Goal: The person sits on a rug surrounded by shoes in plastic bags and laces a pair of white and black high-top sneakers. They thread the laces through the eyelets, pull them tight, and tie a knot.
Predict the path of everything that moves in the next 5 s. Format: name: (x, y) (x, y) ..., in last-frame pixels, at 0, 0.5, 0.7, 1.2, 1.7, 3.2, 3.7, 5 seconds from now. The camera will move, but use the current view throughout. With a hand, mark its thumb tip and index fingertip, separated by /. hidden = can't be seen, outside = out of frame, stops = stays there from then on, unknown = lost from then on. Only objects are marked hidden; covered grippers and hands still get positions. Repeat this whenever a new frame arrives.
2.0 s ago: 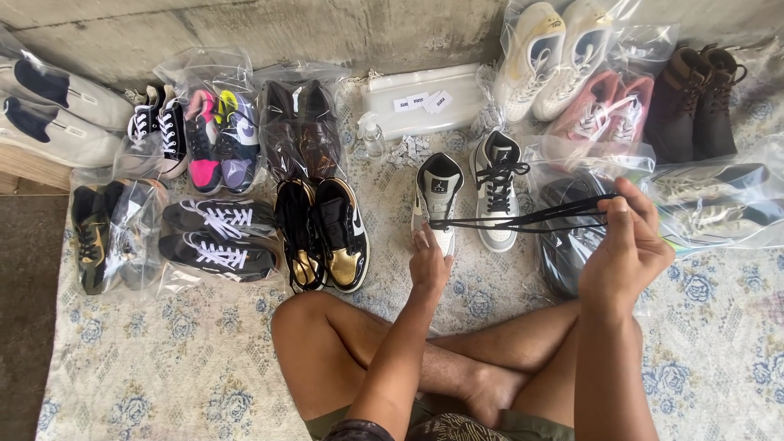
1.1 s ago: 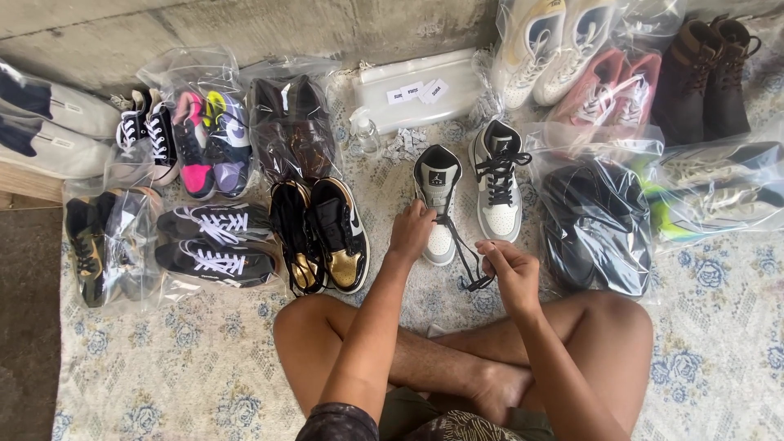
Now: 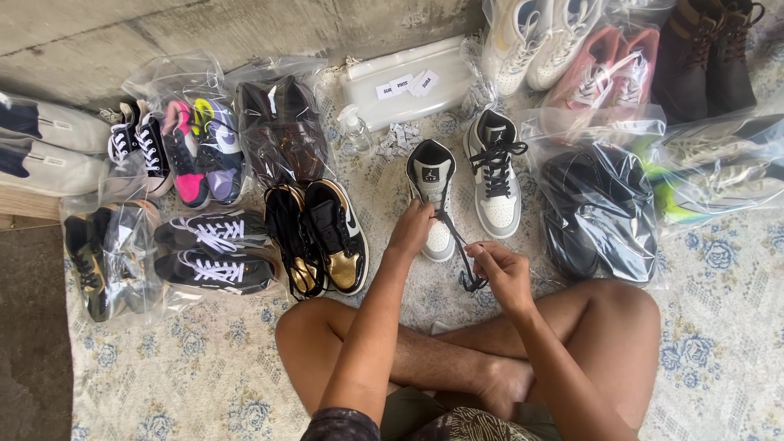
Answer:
black shoelace: (462, 249) (462, 246) (463, 245) (464, 243) (465, 241) (442, 220) (435, 218) (458, 234)
left hand: (435, 220)/(431, 216) (436, 222)/(431, 218) (438, 226)/(433, 220) (436, 220)/(432, 221) (437, 220)/(432, 220) (438, 228)/(421, 204) (457, 236)/(417, 214) (448, 236)/(426, 205)
right hand: (477, 246)/(468, 259) (479, 248)/(470, 262) (477, 248)/(469, 265) (476, 252)/(469, 268) (444, 258)/(445, 262) (441, 225)/(446, 225) (438, 209)/(444, 209) (441, 215)/(449, 215)

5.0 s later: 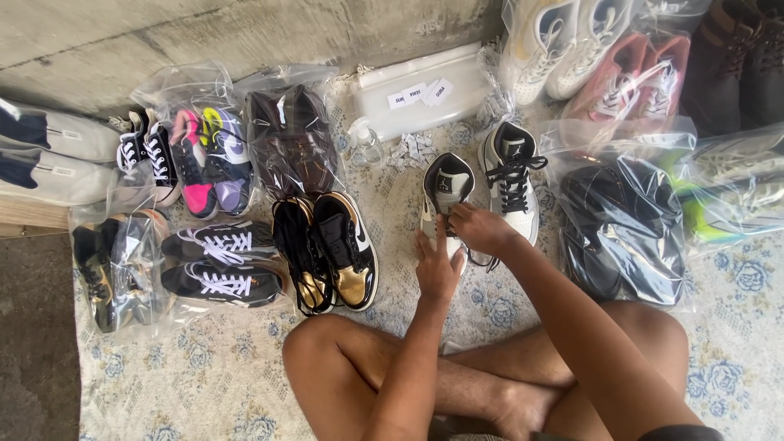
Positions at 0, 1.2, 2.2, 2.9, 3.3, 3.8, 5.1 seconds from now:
white and grey high-top sneaker: (446, 208) (450, 262) stops
black shoelace: (472, 249) (472, 311) (495, 369) (474, 364) (461, 364) (443, 357) (490, 349)
left hand: (460, 249)/(438, 218) (461, 271)/(469, 268) outside (431, 316)/(421, 340) (387, 313)/(423, 296) (335, 275)/(351, 257) (484, 369)/(486, 364)
right hand: (453, 228)/(462, 228) (497, 382)/(487, 403) outside/(495, 436) (487, 425)/(479, 424) (473, 414)/(468, 416) (450, 400)/(459, 410) (571, 314)/(532, 311)

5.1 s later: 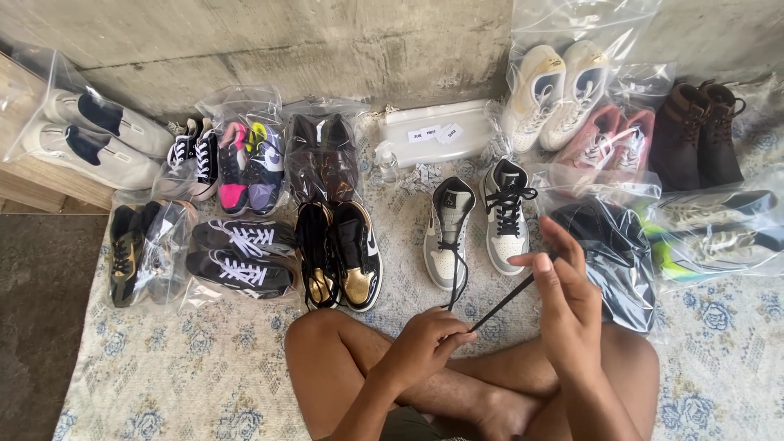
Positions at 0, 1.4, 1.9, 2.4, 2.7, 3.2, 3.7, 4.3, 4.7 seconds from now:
black shoelace: (475, 311) (479, 297) (461, 275) (464, 282) (465, 285) (464, 289) (460, 286) (466, 293) (465, 299)
left hand: (469, 341)/(471, 338) (432, 273)/(440, 244) (453, 241)/(444, 218) (463, 253)/(466, 240) (462, 252)/(465, 241) (466, 255)/(466, 249) (462, 251)/(465, 246) (464, 260)/(468, 251) (465, 262)/(467, 254)
right hand: (535, 265)/(508, 268) (576, 227)/(569, 221) (471, 243)/(468, 242) (472, 249)/(469, 245) (466, 253)/(468, 249) (461, 260)/(467, 255) (467, 264)/(470, 250) (461, 266)/(453, 267) (463, 270)/(455, 275)

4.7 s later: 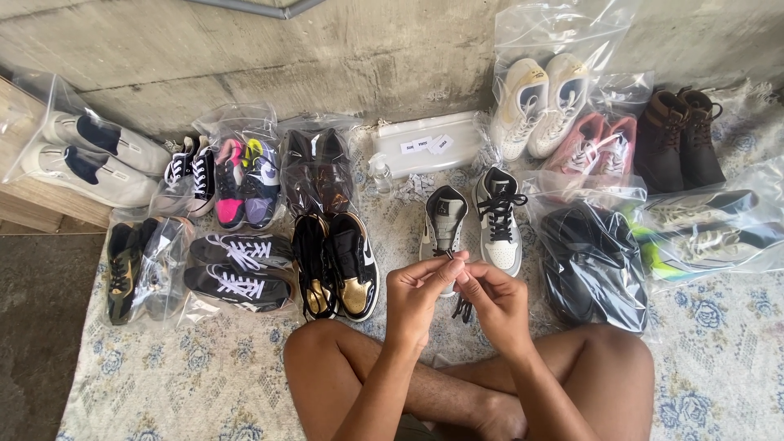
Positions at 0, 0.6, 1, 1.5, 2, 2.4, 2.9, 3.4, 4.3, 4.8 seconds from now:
black shoelace: (462, 301) (461, 303) (463, 305) (462, 306) (462, 306) (474, 273) (487, 266) (486, 237) (483, 238) (460, 297)
left hand: (462, 265)/(462, 258) (461, 265)/(463, 262) (463, 266)/(464, 259) (456, 263)/(458, 258) (460, 263)/(463, 260) (487, 296)/(492, 264) (496, 349)/(500, 332) (476, 327)/(478, 318) (463, 314)/(465, 300) (467, 396)/(470, 370)
right hand: (460, 274)/(452, 279) (452, 275)/(445, 278) (457, 276)/(449, 279) (454, 277)/(446, 279) (455, 275)/(448, 281) (469, 233)/(459, 234) (517, 114)/(505, 114) (522, 102)/(513, 101) (530, 133)/(522, 126) (476, 145)/(468, 151)

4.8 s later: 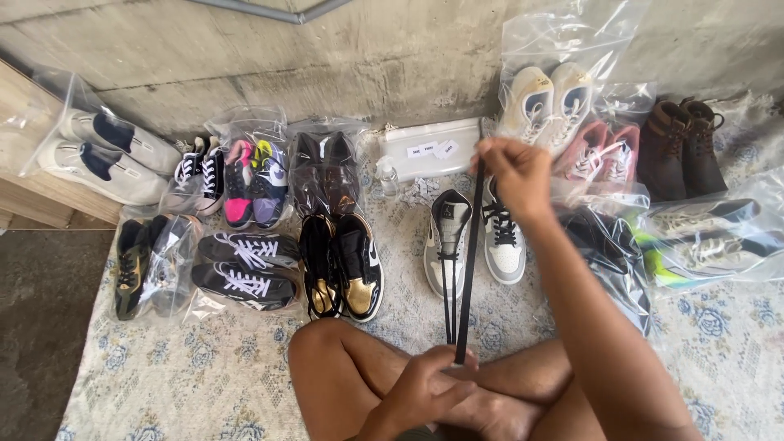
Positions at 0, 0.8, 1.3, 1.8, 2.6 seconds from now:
black shoelace: (466, 294) (450, 334) (452, 335) (456, 338) (460, 340)
left hand: (471, 390)/(475, 366) (470, 411)/(473, 397) (471, 414)/(473, 398) (478, 417)/(477, 401) (478, 384)/(481, 394)
right hand: (483, 146)/(475, 152) (448, 267)/(447, 269) (451, 269)/(448, 276) (450, 271)/(448, 275) (471, 296)/(467, 301)

